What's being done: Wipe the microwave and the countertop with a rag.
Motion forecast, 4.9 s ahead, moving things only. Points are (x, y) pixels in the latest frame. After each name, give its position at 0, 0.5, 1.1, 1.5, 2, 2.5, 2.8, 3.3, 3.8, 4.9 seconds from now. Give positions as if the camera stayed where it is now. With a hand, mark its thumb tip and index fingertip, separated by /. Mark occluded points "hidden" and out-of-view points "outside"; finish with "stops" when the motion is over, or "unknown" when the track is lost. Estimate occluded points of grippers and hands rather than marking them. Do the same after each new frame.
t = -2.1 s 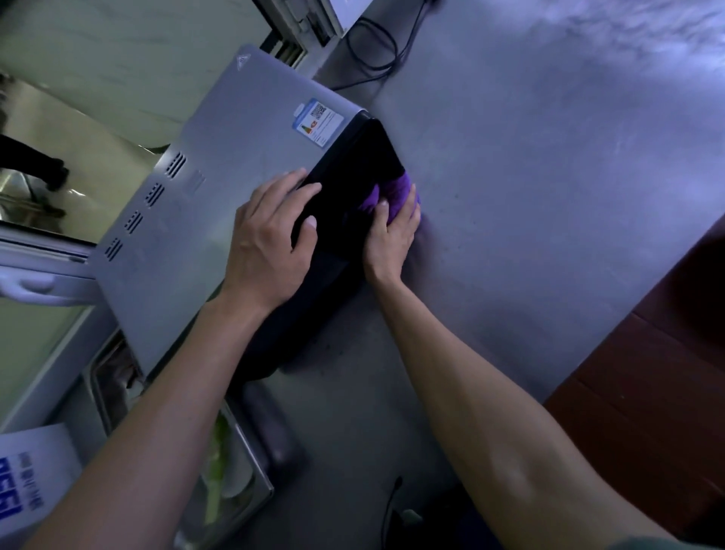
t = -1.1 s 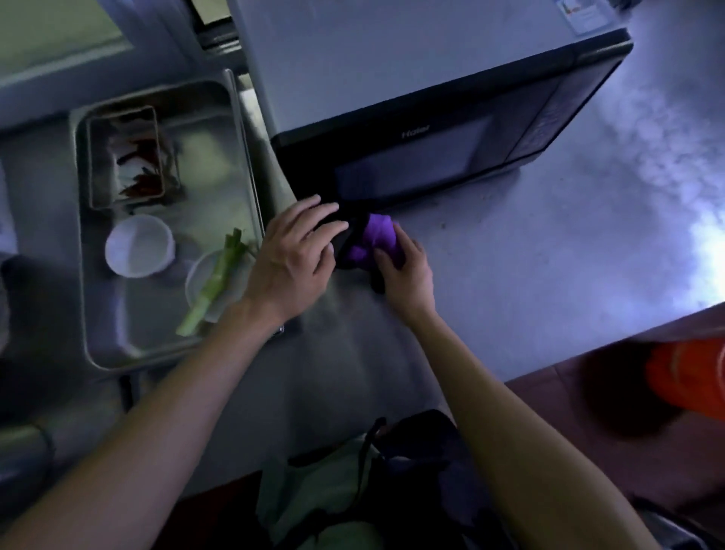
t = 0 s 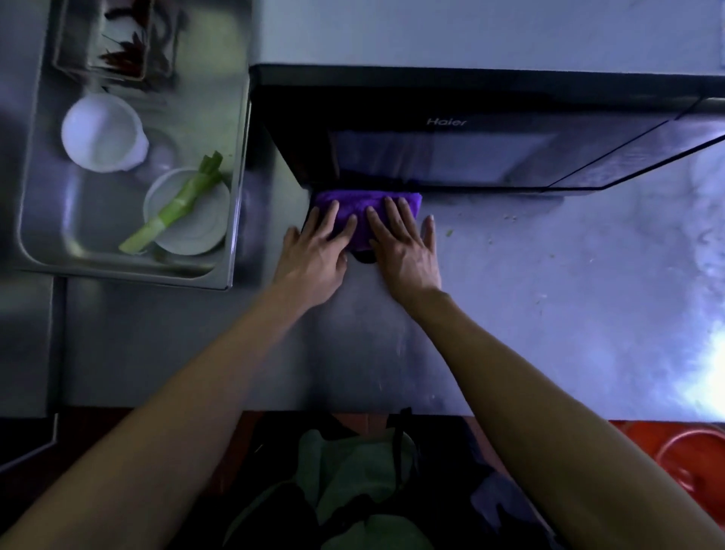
purple rag: (365, 215) (367, 213) (438, 216) (532, 217) (597, 224) (508, 287) (428, 275) (383, 215) (381, 329) (342, 289)
left hand: (342, 256)/(349, 216) (340, 251)/(351, 210) (411, 250)/(424, 208) (502, 251)/(517, 209) (566, 256)/(585, 217) (474, 323)/(495, 286) (399, 311)/(416, 272) (355, 251)/(370, 210) (360, 378)/(367, 335) (321, 330)/(329, 286)
right hand: (375, 244)/(374, 207) (376, 241)/(375, 203) (446, 242)/(448, 205) (544, 240)/(544, 205) (607, 250)/(608, 219) (515, 324)/(519, 293) (433, 310)/(439, 276) (386, 243)/(389, 203) (397, 360)/(385, 323) (355, 316)/(350, 279)

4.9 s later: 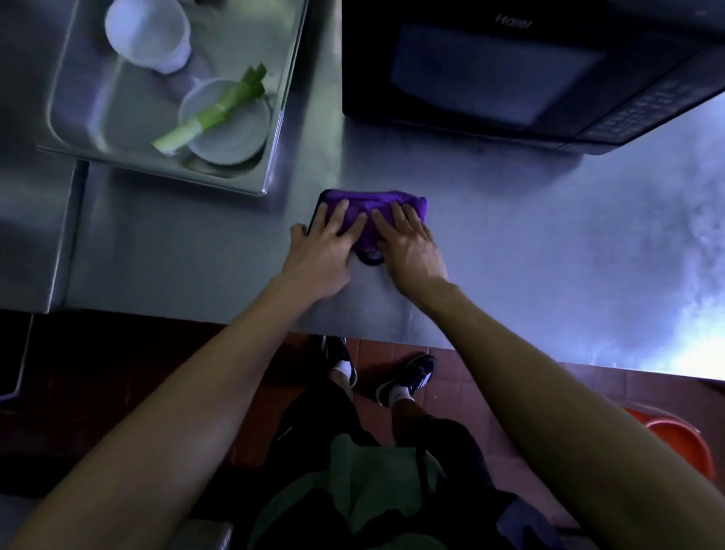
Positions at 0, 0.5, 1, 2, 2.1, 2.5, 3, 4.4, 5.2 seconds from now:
purple rag: (370, 217) (403, 189) (478, 381) (522, 216) (524, 182) (537, 152) (602, 334) (679, 159) outside
left hand: (345, 256)/(358, 213) (377, 219)/(393, 181) (414, 379)/(426, 331) (456, 243)/(469, 205) (461, 217)/(475, 179) (467, 196)/(483, 155) (506, 345)/(513, 301) (572, 200)/(576, 167) (660, 373)/(664, 338)
right hand: (381, 244)/(379, 208) (410, 210)/(412, 180) (450, 362)/(446, 324) (487, 237)/(486, 207) (488, 211)/(491, 181) (493, 187)/(497, 154) (537, 327)/(530, 294) (587, 199)/(588, 167) (686, 387)/(685, 357)

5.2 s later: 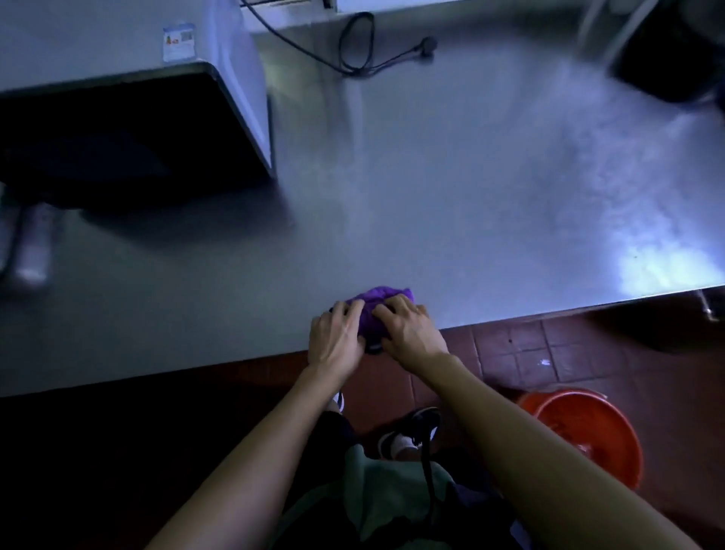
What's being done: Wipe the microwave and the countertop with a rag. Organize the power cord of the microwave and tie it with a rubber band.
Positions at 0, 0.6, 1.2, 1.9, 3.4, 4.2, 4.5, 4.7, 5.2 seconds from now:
purple rag: (375, 310) (523, 312) (643, 259) (706, 238) (689, 236) stops
black microwave power cord: (353, 65) (353, 65) (353, 65) (353, 65) (353, 65) (353, 65) (359, 88) (358, 105) (356, 131)
left hand: (356, 338)/(357, 305) (510, 331)/(525, 299) (628, 259)/(651, 238) (697, 226)/(699, 219) (366, 137)/(362, 130) (339, 64)/(338, 62) (340, 69)/(340, 75) (341, 82)/(337, 91) (335, 105)/(330, 105)
right hand: (380, 344)/(379, 317) (545, 348)/(540, 316) (680, 288)/(668, 256) outside (431, 136)/(426, 122) (381, 59)/(376, 49) (382, 71)/(369, 62) (380, 88)/(368, 79) (382, 109)/(371, 100)

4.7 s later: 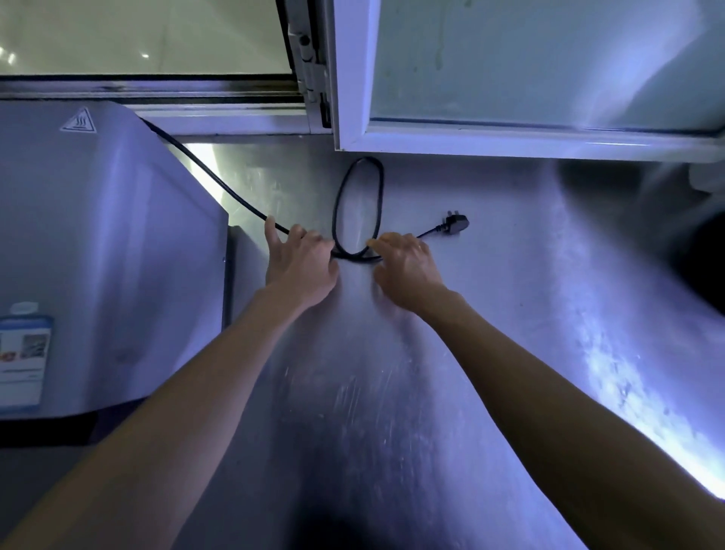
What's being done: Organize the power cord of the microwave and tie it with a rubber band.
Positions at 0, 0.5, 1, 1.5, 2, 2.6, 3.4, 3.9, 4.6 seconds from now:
black microwave power cord: (355, 252) (350, 288) (355, 281) (346, 213) (378, 127) (441, 120) (333, 160) (322, 180) (331, 119)
left hand: (333, 254)/(326, 257) (321, 279)/(315, 274) (322, 295)/(319, 287) (297, 286)/(301, 296) (341, 271)/(358, 235) (330, 275)/(339, 265) (307, 279)/(329, 290) (343, 280)/(370, 290) (322, 184)/(349, 150)
right hand: (386, 264)/(371, 241) (385, 306)/(371, 284) (394, 266)/(424, 233) (412, 250)/(405, 211) (520, 124)/outside outside (472, 298)/(462, 186) (435, 265)/(436, 259) (440, 127)/(428, 143)

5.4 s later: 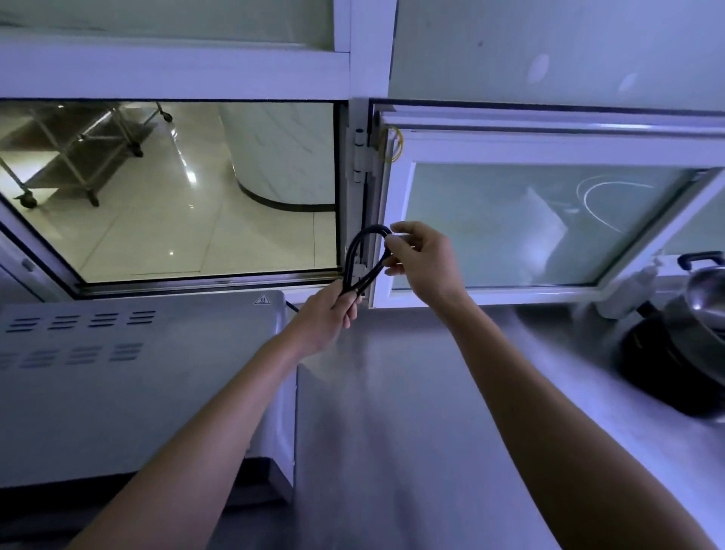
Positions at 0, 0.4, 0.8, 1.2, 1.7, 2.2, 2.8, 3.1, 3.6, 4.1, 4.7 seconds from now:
black microwave power cord: (362, 266) (347, 230) (337, 217) (334, 233) (365, 299) (370, 318) (365, 320) (365, 321) (363, 322) stops
yellow rubber band: (393, 144) (393, 144) (389, 142) (392, 151) (424, 316) (441, 333) (437, 324) (433, 331) (425, 336) (438, 340) (425, 328)
left hand: (350, 292)/(356, 308) (341, 256)/(350, 268) (334, 241)/(344, 257) (331, 254)/(341, 267) (355, 317)/(359, 334) (359, 335)/(356, 352) (355, 337)/(357, 353) (354, 338)/(357, 353) (354, 340)/(356, 354) (354, 340)/(357, 355) (352, 344)/(352, 358)
right hand: (393, 239)/(390, 233) (403, 149)/(410, 143) (404, 146)/(395, 153) (400, 153)/(395, 163) (425, 314)/(427, 325) (439, 333)/(443, 336) (449, 325)/(438, 320) (440, 326)/(437, 329) (439, 336)/(428, 334) (446, 340)/(438, 344) (422, 338)/(426, 318)

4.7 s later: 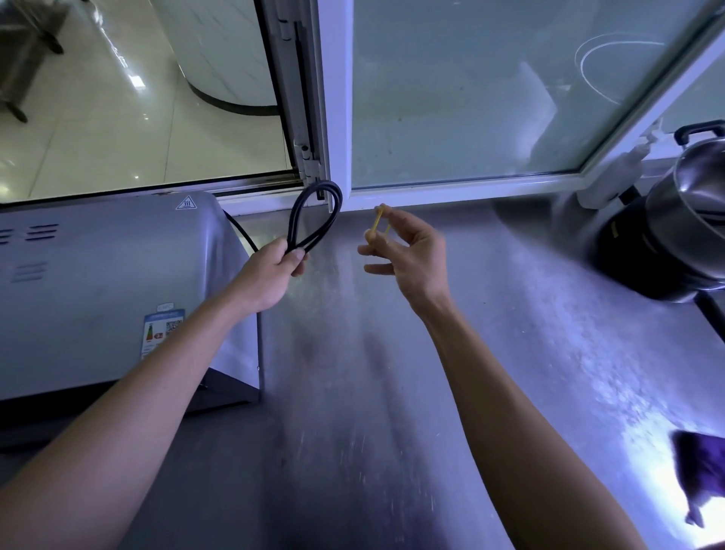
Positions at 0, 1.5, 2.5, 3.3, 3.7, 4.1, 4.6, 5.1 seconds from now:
black microwave power cord: (307, 227) (312, 214) (289, 202) (305, 212) (336, 250) (343, 259) (337, 261) (345, 258)
yellow rubber band: (375, 223) (306, 219) (306, 241) (331, 248) (384, 260) (336, 256) (328, 259) (337, 258)
left hand: (298, 248)/(301, 264) (298, 241)/(298, 251) (279, 225)/(285, 241) (293, 231)/(294, 241) (307, 244)/(312, 240) (321, 255)/(325, 256) (318, 261)/(317, 258) (331, 261)/(330, 260)
right hand: (371, 234)/(376, 212) (296, 220)/(309, 211) (328, 283)/(334, 258) (367, 220)/(338, 221) (382, 229)/(358, 237) (345, 241)/(347, 256) (354, 250)/(352, 257) (382, 255)/(367, 243)

